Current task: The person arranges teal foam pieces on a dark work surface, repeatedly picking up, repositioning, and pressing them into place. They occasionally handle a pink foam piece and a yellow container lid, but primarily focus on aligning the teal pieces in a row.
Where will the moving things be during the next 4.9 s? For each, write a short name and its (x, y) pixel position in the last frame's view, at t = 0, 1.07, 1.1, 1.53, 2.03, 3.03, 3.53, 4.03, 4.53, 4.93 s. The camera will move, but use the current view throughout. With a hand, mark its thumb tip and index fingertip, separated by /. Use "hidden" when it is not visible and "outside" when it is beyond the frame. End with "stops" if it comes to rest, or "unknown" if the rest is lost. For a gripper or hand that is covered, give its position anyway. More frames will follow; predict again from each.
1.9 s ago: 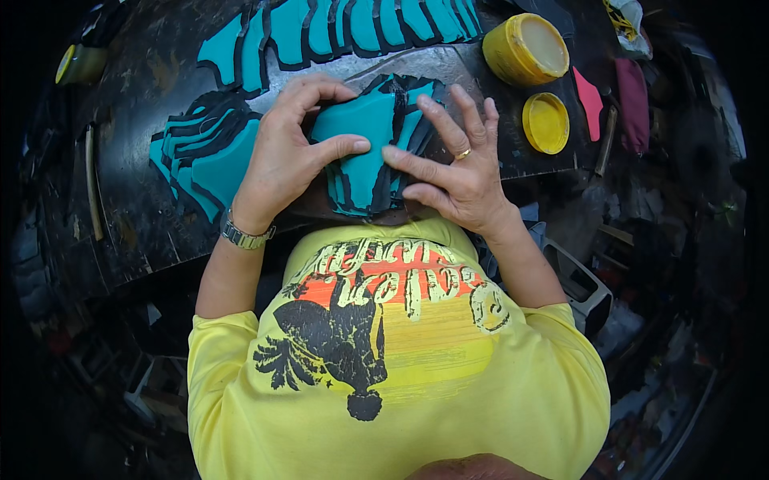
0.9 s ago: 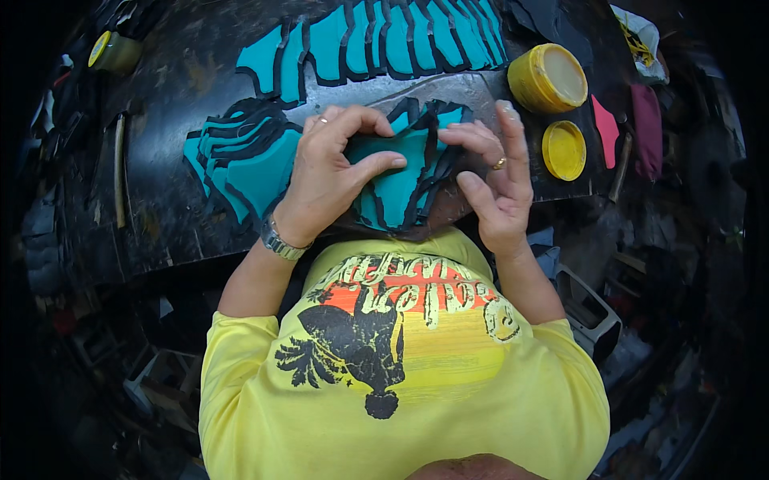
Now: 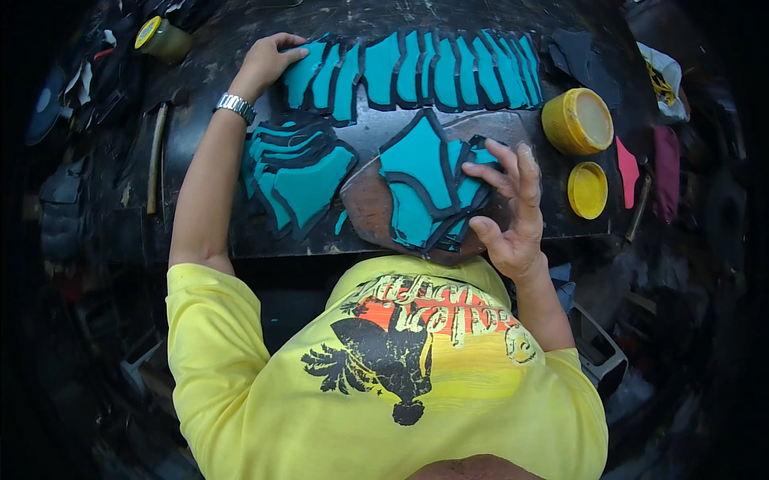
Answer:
teal foam piece with black edging: (418, 157) (453, 187) (454, 188) (453, 181) (434, 174) (486, 219) (494, 207) (282, 57) (287, 76) (287, 76)
teal foam piece with black edging: (410, 216) (410, 216) (410, 216) (410, 216) (410, 216) (410, 216) (410, 216) (410, 216) (410, 216) (414, 180)
left hand: (304, 52)/(298, 40) (438, 209)/(448, 184) (440, 211)/(450, 187) (451, 202)/(445, 178) (428, 179)/(427, 156) (484, 205)/(492, 194) (483, 202)/(492, 190) (276, 35)/(286, 26) (299, 48)/(295, 29) (417, 178)/(408, 135)
right hand: (467, 224)/(519, 141) (542, 187)/(536, 175) (535, 186)/(518, 169) (506, 195)/(532, 144) (473, 187)/(509, 127) (495, 233)/(500, 202) (499, 230)/(507, 197) (584, 225)/(586, 185) (614, 138)/(611, 121) (603, 137)/(618, 124)

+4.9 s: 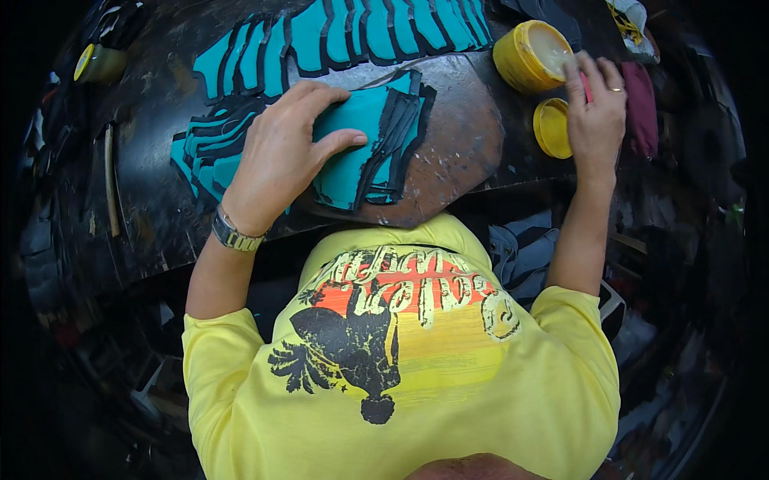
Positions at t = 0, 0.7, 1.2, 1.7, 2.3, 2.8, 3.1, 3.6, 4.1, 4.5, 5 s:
teal foam piece with black edging: (351, 138) (431, 145) (427, 151) (426, 148) (187, 74) (198, 74) stops
teal foam piece with black edging: hidden (331, 126) (331, 126) (331, 126) (331, 126) (331, 126) (339, 136) (435, 147) (431, 153) (431, 153) (449, 71)
left hand: (359, 136)/(342, 93) (445, 115)/(446, 99) (440, 113)/(445, 92) (443, 113)/(451, 95) (188, 45)/(191, 36) (259, 40)/(256, 14) (345, 133)/(324, 93) (441, 108)/(432, 101) (440, 112)/(429, 105) (437, 116)/(426, 108) (437, 31)/(424, 33)
right hand: (566, 69)/(582, 55) (520, 128)/(499, 99) (450, 164)/(454, 125) (454, 173)/(449, 141) (529, 159)/(525, 111) (568, 56)/(566, 46) (571, 56)/(574, 45) (500, 123)/(487, 110) (449, 182)/(444, 152) (459, 151)/(458, 115) (511, 71)/(585, 35)

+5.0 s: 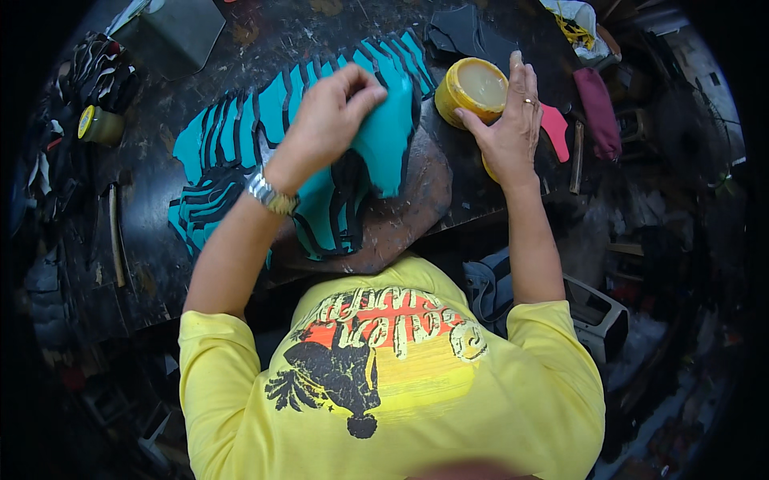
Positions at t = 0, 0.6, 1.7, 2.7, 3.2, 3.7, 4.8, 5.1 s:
teal foam piece with black edging: (384, 130) (405, 66) hidden hidden hidden hidden hidden hidden
teal foam piece with black edging: (316, 204) (316, 204) (387, 196) (386, 200) (374, 72) (392, 66) hidden hidden
teal foam piece with black edging: hidden hidden (297, 186) (297, 186) (297, 186) (297, 186) (305, 211) (302, 214)
left hand: (380, 92)/(371, 95) (395, 30)/(381, 21) (401, 158)/(410, 135) (382, 176)/(398, 146) (366, 49)/(367, 34) (372, 60)/(367, 33) (307, 231)/(290, 182) (312, 228)/(287, 184)
right hand: (457, 112)/(517, 58) (518, 102)/(520, 83) (445, 167)/(437, 147) (416, 206)/(409, 174) (488, 160)/(490, 128) (509, 88)/(510, 77) (417, 199)/(415, 148) (409, 193)/(412, 136)

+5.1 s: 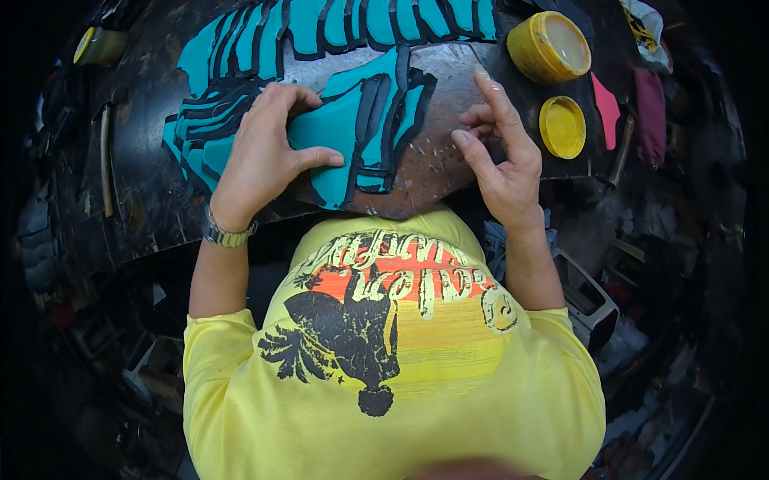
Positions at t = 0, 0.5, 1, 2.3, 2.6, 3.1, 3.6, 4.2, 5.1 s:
teal foam piece with black edging: (328, 139) (421, 109) (441, 125) (441, 123) (444, 2) outside hidden hidden hidden
teal foam piece with black edging: hidden hidden (312, 110) (312, 110) (312, 110) (312, 110) (334, 123) (434, 116) (431, 124)
left hand: (334, 158)/(312, 103) (400, 114)/(407, 52) (435, 103)/(443, 83) (438, 103)/(446, 83) outside (392, 35)/outside (338, 122)/(324, 82) (438, 83)/(430, 70) (440, 87)/(440, 69)
right hand: (458, 138)/(478, 76) (535, 115)/(531, 79) (469, 105)/(469, 73) (461, 167)/(456, 128) (548, 116)/(545, 93) (581, 51)/(579, 42) (554, 87)/(574, 73) (504, 107)/(490, 78) (483, 116)/(474, 98)

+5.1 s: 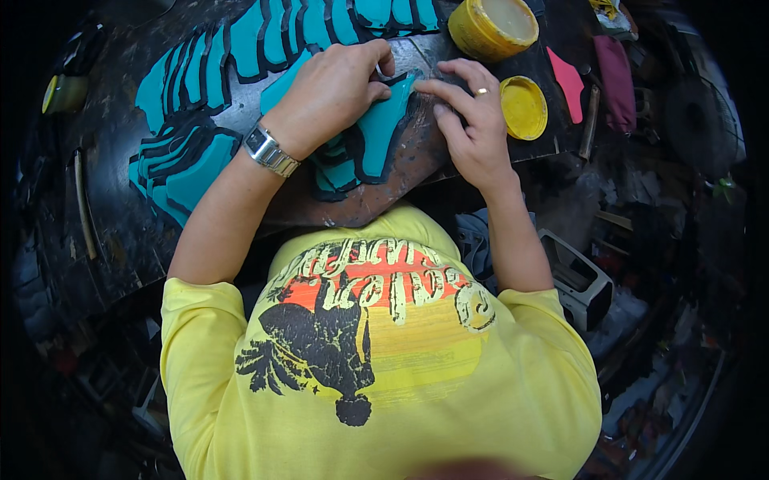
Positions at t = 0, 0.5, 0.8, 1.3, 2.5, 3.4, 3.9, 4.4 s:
teal foam piece with black edging: (381, 126) (379, 125) (381, 127) (363, 4) hidden hidden hidden hidden
teal foam piece with black edging: (285, 86) (285, 86) (285, 86) (285, 86) (314, 103) (377, 119) stops
left hand: (386, 87)/(384, 69) (385, 87)/(382, 66) (385, 87)/(383, 66) outside (305, 110)/(276, 85) (369, 96)/(368, 74) (372, 94)/(369, 75) (372, 87)/(371, 68)
right hand: (433, 109)/(421, 93) (411, 109)/(407, 74) (421, 137)/(405, 112) (524, 102)/(511, 77) (466, 114)/(478, 96) (401, 102)/(404, 63) (420, 124)/(416, 94) (411, 155)/(401, 121)

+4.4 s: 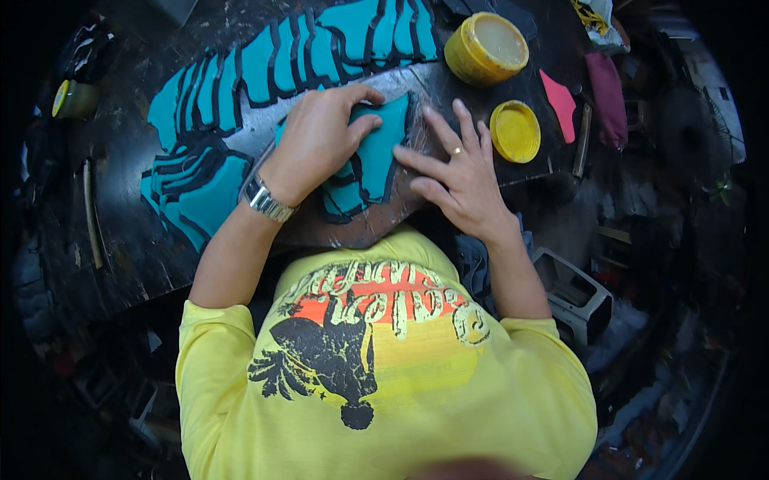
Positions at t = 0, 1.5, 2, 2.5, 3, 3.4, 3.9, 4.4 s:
teal foam piece with black edging: (381, 144) (326, 34) (326, 34) (326, 34) (326, 34) hidden hidden hidden
teal foam piece with black edging: hidden (300, 131) (382, 147) (379, 149) (381, 148) (313, 51) (308, 31) (301, 35)
left hand: (376, 116)/(375, 97) (280, 114)/(272, 91) (364, 128)/(368, 118) (365, 130)/(367, 116) (368, 130)/(366, 117) (290, 28)/(304, 19) (306, 19)/(297, 8) (310, 134)/(285, 111)
right hand: (413, 180)/(404, 147) (479, 114)/(491, 99) (419, 129)/(410, 100) (412, 177)/(399, 141) (415, 157)/(408, 122) (464, 129)/(468, 101) (507, 88)/(504, 69) (516, 60)/(531, 42)

